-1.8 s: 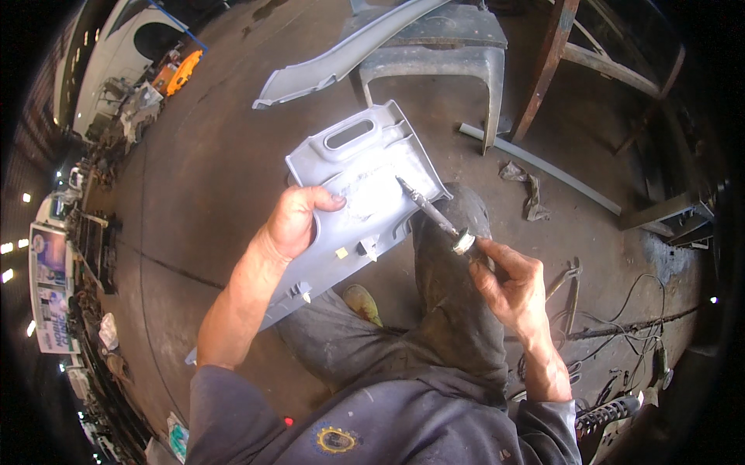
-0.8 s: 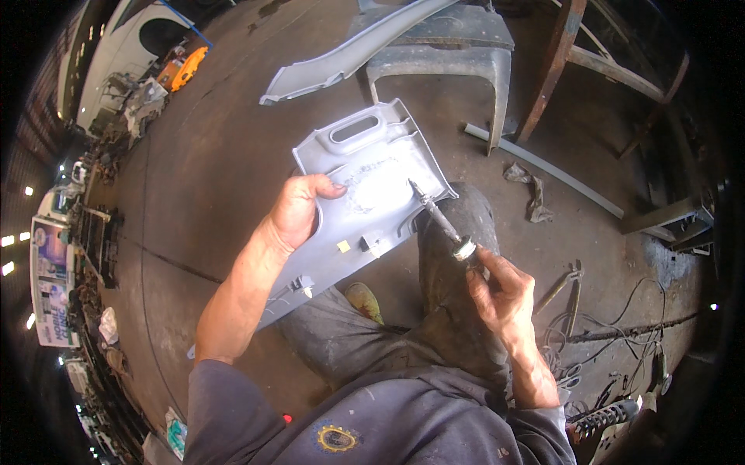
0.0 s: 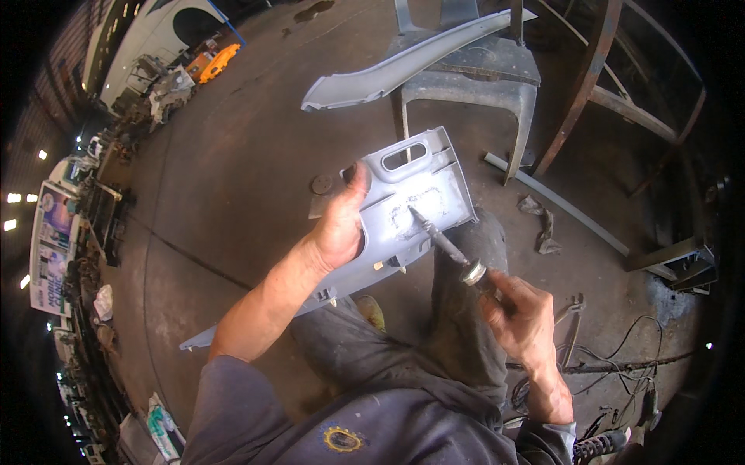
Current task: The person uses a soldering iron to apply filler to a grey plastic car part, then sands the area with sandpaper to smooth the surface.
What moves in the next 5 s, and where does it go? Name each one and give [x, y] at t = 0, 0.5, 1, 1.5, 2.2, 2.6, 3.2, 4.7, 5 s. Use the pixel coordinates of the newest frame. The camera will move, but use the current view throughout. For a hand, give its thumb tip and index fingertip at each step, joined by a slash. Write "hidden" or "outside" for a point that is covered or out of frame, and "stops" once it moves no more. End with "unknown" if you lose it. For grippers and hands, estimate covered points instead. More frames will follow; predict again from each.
grey plastic pillar trim with clips and patched area: [382, 236] [385, 235] [363, 228] [357, 251] [370, 316] [359, 212] [637, 225] [618, 133] [614, 130]
soldering iron: [468, 267] [463, 272] [548, 292] [562, 293] [540, 304] stops
left hand: [358, 156]/[418, 161] [361, 165]/[412, 162] [370, 228]/[375, 202] [334, 255]/[318, 243] [431, 287]/[405, 274] [460, 304]/[433, 271] [428, 189]/[440, 103] [338, 240]/[335, 218] [349, 238]/[347, 218]
right hand: [485, 304]/[490, 275] [481, 303]/[486, 274] [541, 296]/[537, 296] [555, 290]/[569, 290] [552, 273]/[556, 267] [502, 318]/[499, 262] [615, 345]/[646, 329] [646, 185]/[635, 175] [645, 180]/[633, 174]

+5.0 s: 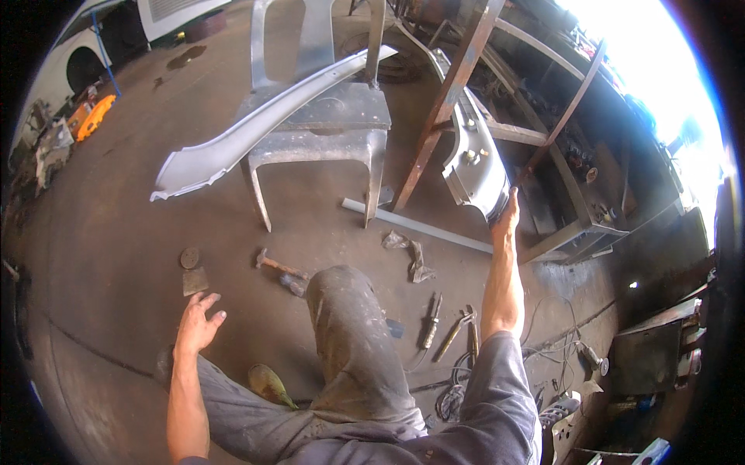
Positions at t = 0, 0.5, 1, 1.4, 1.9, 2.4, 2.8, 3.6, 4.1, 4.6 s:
soldering iron: [432, 323] [432, 323] [432, 323] [468, 323] [495, 393] [506, 390] stops
left hand: [222, 316]/[216, 296] [232, 309]/[225, 288] [230, 319]/[226, 300] [242, 307]/[241, 294] [239, 308]/[237, 296] [294, 314]/[285, 308] [323, 342]/[314, 332] [273, 390]/[280, 379] [152, 358]/[170, 351] [180, 384]/[197, 372]
right hand: [512, 188]/[499, 185] [527, 207]/[513, 213] [416, 336]/[429, 341] [453, 334]/[451, 338] [485, 388]/[481, 393] [497, 313]/[507, 305] [367, 307]/[360, 282] [277, 332]/[285, 333] [260, 433]/[262, 438] outside

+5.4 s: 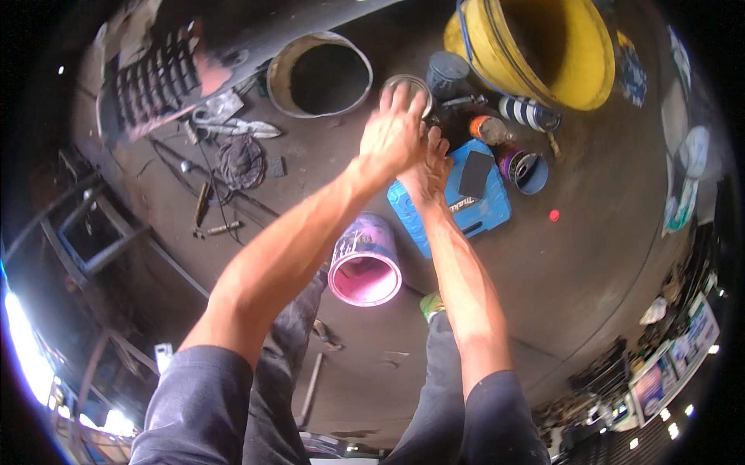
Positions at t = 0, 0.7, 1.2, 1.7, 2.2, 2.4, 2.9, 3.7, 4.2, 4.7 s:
round can lid with red underside: [437, 167] [453, 184] [471, 194] stops
round can lid with cream underside: [406, 93] [406, 95] [410, 150] [426, 206] stops
light grey square scraper sheet: [223, 105] [223, 105] [223, 105] [223, 105] [223, 105] [223, 105] [223, 105] [223, 105] [241, 177] [282, 287]
left hand: [423, 131]/[419, 88] [422, 108]/[395, 73] [434, 175]/[414, 132] [419, 213]/[403, 186] [297, 305]/[292, 304] [310, 337]/[295, 326] [320, 356]/[313, 348] [255, 155]/[231, 149] [239, 117]/[238, 119] [283, 282]/[290, 265]
right hand: [400, 158]/[424, 126] [434, 185]/[464, 173] [485, 220]/[485, 214] [470, 333]/[480, 323] [435, 408]/[458, 398] [413, 421]/[433, 398] outside/[245, 461] unknown

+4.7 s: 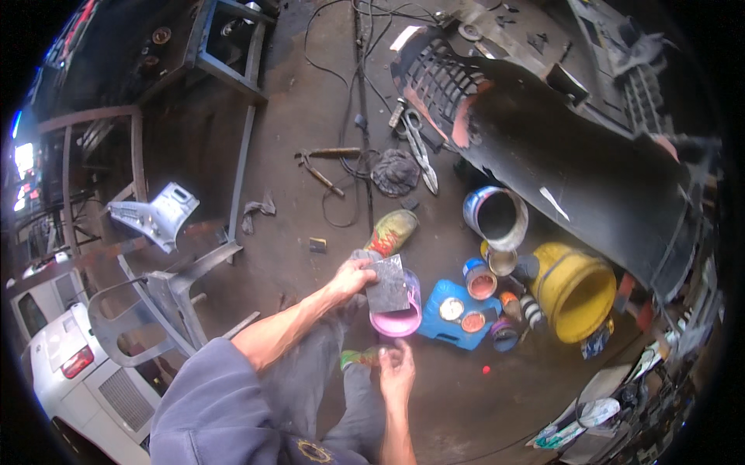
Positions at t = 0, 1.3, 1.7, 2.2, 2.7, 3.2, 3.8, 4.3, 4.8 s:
light grey square scraper sheet: [387, 285] hidden hidden hidden [337, 366] [332, 387] [301, 344] [247, 282] [231, 288]
left hand: [374, 277]/[380, 270] [309, 332]/[297, 315] [336, 338]/[323, 319] [344, 350]/[337, 325] [350, 354]/[339, 336] [343, 377]/[334, 360] [299, 332]/[285, 316] [242, 284]/[256, 281] [236, 289]/[246, 282]
right hand: [381, 351]/[398, 341] [370, 415]/[386, 417] [374, 419]/[383, 416] [372, 451]/[376, 457] [381, 457]/[396, 464] outside [363, 445]/[381, 447] [338, 434]/[359, 432] [378, 438]/[397, 430]

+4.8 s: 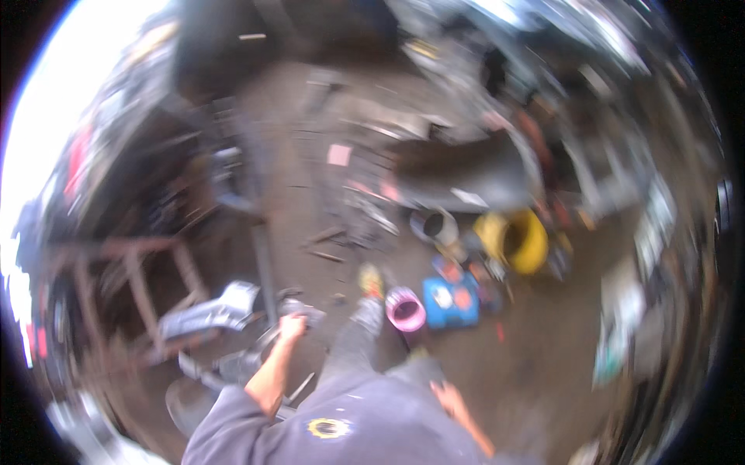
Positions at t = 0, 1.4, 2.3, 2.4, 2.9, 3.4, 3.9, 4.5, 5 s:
light grey square scraper sheet: [303, 313] [346, 425] [364, 449] [376, 443] [394, 430] [395, 426] [395, 434] [341, 458] [376, 451]
dark brown square scraper sheet: hidden hidden [350, 415] [350, 415] [356, 408] [361, 392] [362, 412] outside outside
left hand: [302, 319]/[306, 316] [344, 428]/[345, 422] [367, 454]/[364, 451] [382, 449]/[376, 444] [396, 437]/[392, 434] [398, 432]/[398, 430] [396, 437]/[395, 434] [348, 464]/[342, 450] [378, 454]/[380, 452]
right hand: [429, 383]/[443, 381] [459, 429]/[463, 428] [441, 431]/[436, 417] [425, 416]/[416, 405] [367, 392]/[349, 387] [363, 377]/[344, 373] [370, 395]/[368, 387] [370, 457]/[351, 453] [413, 449]/[411, 438]

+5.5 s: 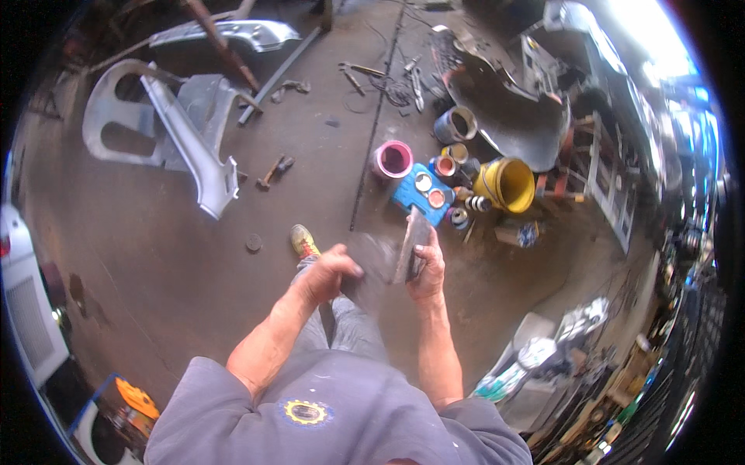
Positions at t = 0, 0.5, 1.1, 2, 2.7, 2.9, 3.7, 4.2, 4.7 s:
grey plastic pillar trim with clips and patched area: [242, 31] [242, 31] [242, 31] [242, 31] [258, 34] stops
light grey square scraper sheet: [367, 267] [301, 216] [289, 133] [285, 86] stops
dark brown square scraper sheet: [411, 246] [221, 163] [286, 33] hidden hidden hidden hidden hidden hidden
left hand: [359, 273]/[383, 249] [270, 236]/[290, 210] [255, 141]/[267, 131] [290, 123]/[285, 115] [277, 57]/[277, 51] [272, 66]/[271, 57] [278, 59]/[287, 54] [279, 57]/[291, 55] [280, 55]/[286, 50]
right hand: [420, 250]/[418, 214] [341, 168]/[320, 167] [327, 61]/[324, 65] [321, 27]/[316, 30] [306, 42]/[298, 37] [303, 50]/[299, 36] [284, 56]/[280, 38] [287, 57]/[285, 41] [292, 61]/[289, 45]

